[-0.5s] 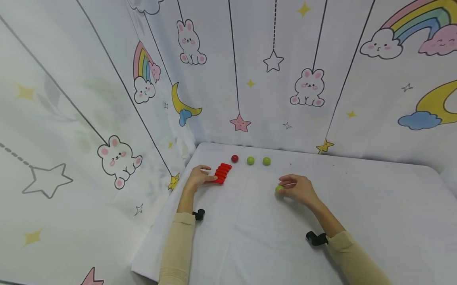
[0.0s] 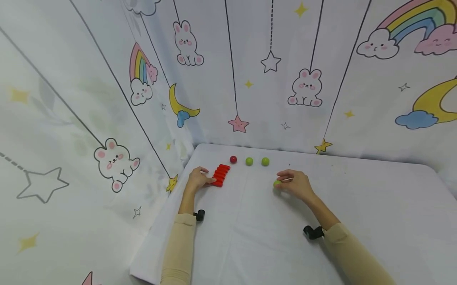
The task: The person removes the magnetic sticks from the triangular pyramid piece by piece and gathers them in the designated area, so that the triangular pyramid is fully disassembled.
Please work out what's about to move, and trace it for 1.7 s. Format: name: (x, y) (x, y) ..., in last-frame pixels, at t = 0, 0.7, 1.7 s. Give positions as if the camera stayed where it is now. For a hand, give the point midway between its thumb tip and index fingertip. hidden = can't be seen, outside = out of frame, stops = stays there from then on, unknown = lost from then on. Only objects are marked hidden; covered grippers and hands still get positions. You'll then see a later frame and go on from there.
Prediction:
green magnetic ball: (278, 184) (279, 168) (274, 164)
right hand: (279, 181) (279, 166) (274, 162)

